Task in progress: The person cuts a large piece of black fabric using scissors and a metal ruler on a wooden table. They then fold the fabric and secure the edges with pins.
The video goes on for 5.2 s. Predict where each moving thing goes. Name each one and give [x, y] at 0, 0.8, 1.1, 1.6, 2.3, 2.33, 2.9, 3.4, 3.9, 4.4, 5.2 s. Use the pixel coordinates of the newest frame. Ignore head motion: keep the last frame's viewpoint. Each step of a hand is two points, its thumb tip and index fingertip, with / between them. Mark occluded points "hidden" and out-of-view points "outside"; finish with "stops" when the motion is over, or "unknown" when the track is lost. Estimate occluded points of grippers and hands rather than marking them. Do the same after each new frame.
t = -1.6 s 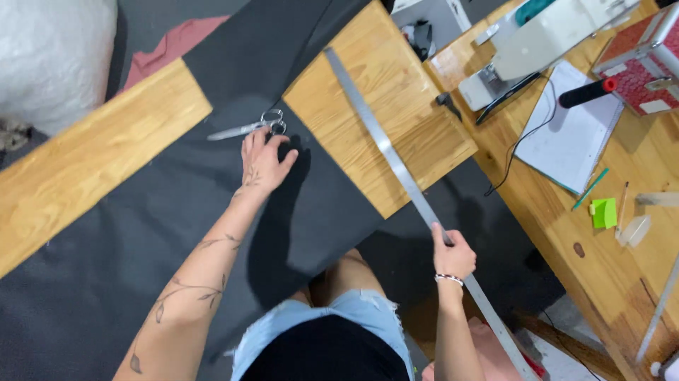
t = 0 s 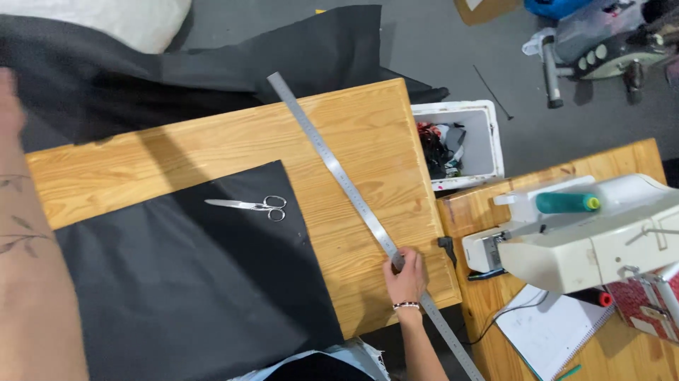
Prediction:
long metal ruler: [377, 228] [380, 214] [367, 199] [379, 219] stops
silver scissors: [249, 205] [249, 205] [249, 205] [254, 207] [320, 199] [332, 198] [399, 199] stops
folded black fabric panel: [149, 291] [121, 300] [114, 304] [115, 304] [135, 292] [140, 292] [164, 291] [163, 297] [163, 296] [163, 296] [159, 302]
right hand: [389, 260]/[400, 251] [379, 230]/[391, 224] [374, 229]/[386, 223] [282, 217]/[281, 206] [337, 208]/[341, 204] [345, 207]/[348, 204] [404, 212]/[406, 210] [363, 265]/[370, 258] [363, 271]/[368, 268] [366, 244]/[369, 240] [351, 217]/[358, 206]

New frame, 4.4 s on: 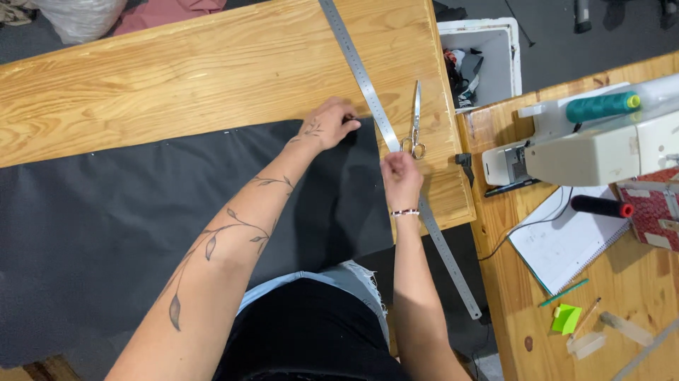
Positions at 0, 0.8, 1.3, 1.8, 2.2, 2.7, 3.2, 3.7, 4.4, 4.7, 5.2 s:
folded black fabric panel: [175, 222] [171, 220] [168, 222] [174, 221] [177, 221] [181, 216] [184, 217] [200, 206] [197, 208] [194, 209] [192, 211]
left hand: [358, 125]/[355, 116] [361, 132]/[361, 133] [332, 133]/[333, 112] [321, 146]/[333, 126] [321, 145]/[333, 125] [341, 138]/[349, 134] [348, 144]/[352, 136] [364, 126]/[366, 121] [360, 140]/[340, 125] [339, 149]/[334, 138] [324, 160]/[316, 147]
right hand: [382, 163]/[385, 158] [366, 135]/[373, 122] [389, 139]/[397, 130] [373, 151]/[376, 137] [366, 150]/[366, 145] [354, 154]/[355, 158] [368, 155]/[371, 144] [358, 172]/[357, 167] [348, 151]/[355, 142] [353, 143]/[357, 136] [359, 143]/[372, 121]

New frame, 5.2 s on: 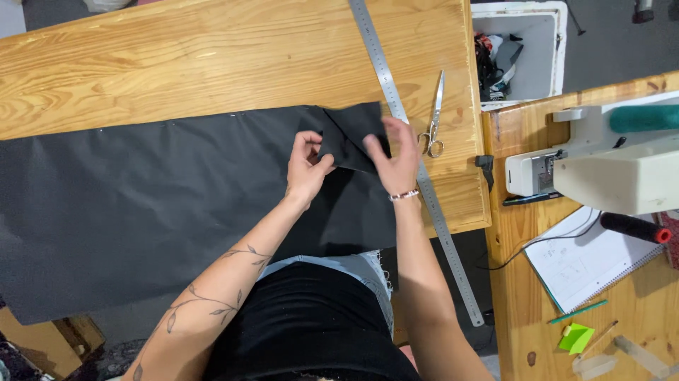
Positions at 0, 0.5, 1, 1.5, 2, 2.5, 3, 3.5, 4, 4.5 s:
folded black fabric panel: [189, 201] [183, 205] [166, 206] [166, 212] [172, 214] [174, 202] stops
left hand: [329, 156]/[321, 142] [338, 152]/[336, 119] [338, 175]/[336, 149] [358, 162]/[349, 128] [350, 166]/[347, 131] [355, 135]/[355, 121] [315, 131]/[308, 116] [306, 114]/[306, 112] [313, 110]/[314, 110] [308, 116]/[316, 113]
right hand: [367, 141]/[382, 119] [365, 136]/[381, 113] [333, 118]/[332, 110] [320, 111]/[316, 98] [334, 109]/[326, 100] [386, 139]/[380, 132] [332, 135]/[326, 132] [321, 122]/[319, 114] [326, 123]/[323, 118] [320, 121]/[322, 116]

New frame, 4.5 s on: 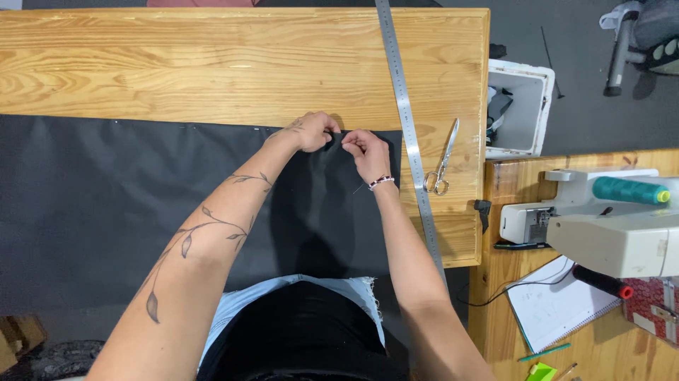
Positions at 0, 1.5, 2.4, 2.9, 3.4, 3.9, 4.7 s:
folded black fabric panel: [186, 206] [165, 216] [149, 220] [149, 228] [156, 231] [150, 229] [146, 227]
left hand: [332, 139]/[339, 136] [262, 146]/[281, 126] [259, 160]/[269, 146] [260, 168]/[265, 159] [267, 182]/[254, 168] [249, 161]/[240, 169] [226, 165]/[224, 174]
right hand: [344, 145]/[346, 142] [344, 113]/[342, 107] [284, 156]/[284, 156] [289, 171]/[292, 171] [289, 177]/[292, 178] [277, 188]/[281, 191] [282, 182]/[284, 184]

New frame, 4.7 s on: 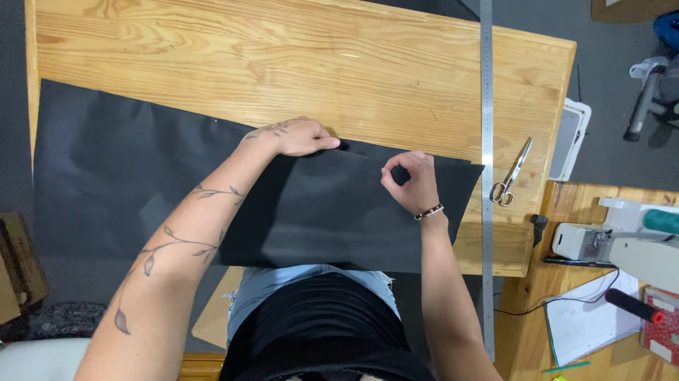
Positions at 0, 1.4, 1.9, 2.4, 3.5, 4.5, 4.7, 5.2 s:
left hand: [331, 147]/[323, 156] [314, 142]/[316, 136] [307, 152]/[321, 121] [320, 153]/[322, 136] [338, 146]/[336, 144] [329, 159]/[327, 147] [311, 159]/[311, 132] [272, 131]/[279, 128]
right hand: [383, 171]/[386, 173] [317, 140]/[320, 139] [316, 135]/[315, 130] [332, 134]/[329, 132] [341, 140]/[342, 137] [343, 149]/[338, 140] [341, 149]/[336, 136] [286, 143]/[292, 141]

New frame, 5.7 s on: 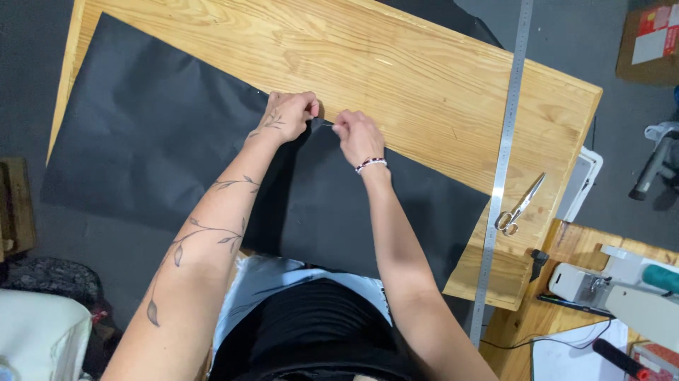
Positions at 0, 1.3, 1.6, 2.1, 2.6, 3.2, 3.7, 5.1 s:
folded black fabric panel: [265, 175] [243, 182] [238, 183] [245, 182] [232, 182] [255, 180] [249, 182] [244, 182]
small sewing pin: [259, 92] [218, 107] [210, 112] hidden hidden hidden hidden hidden
small sewing pin: hidden [168, 83] [168, 83] [168, 83] [182, 98] hidden hidden hidden
left hand: [311, 116]/[312, 117] [223, 110]/[229, 114] [226, 117]/[233, 119] [157, 83]/[162, 82] [156, 93]/[168, 95] [114, 64]/[91, 37] [112, 80]/[102, 70] [211, 121]/[217, 116]
right hand: [340, 125]/[341, 126] [241, 123]/[245, 122] [234, 127]/[240, 127] [238, 119]/[240, 117] [175, 97]/[186, 97] [283, 104]/[292, 102] [290, 113]/[295, 113] [254, 133]/[255, 131]

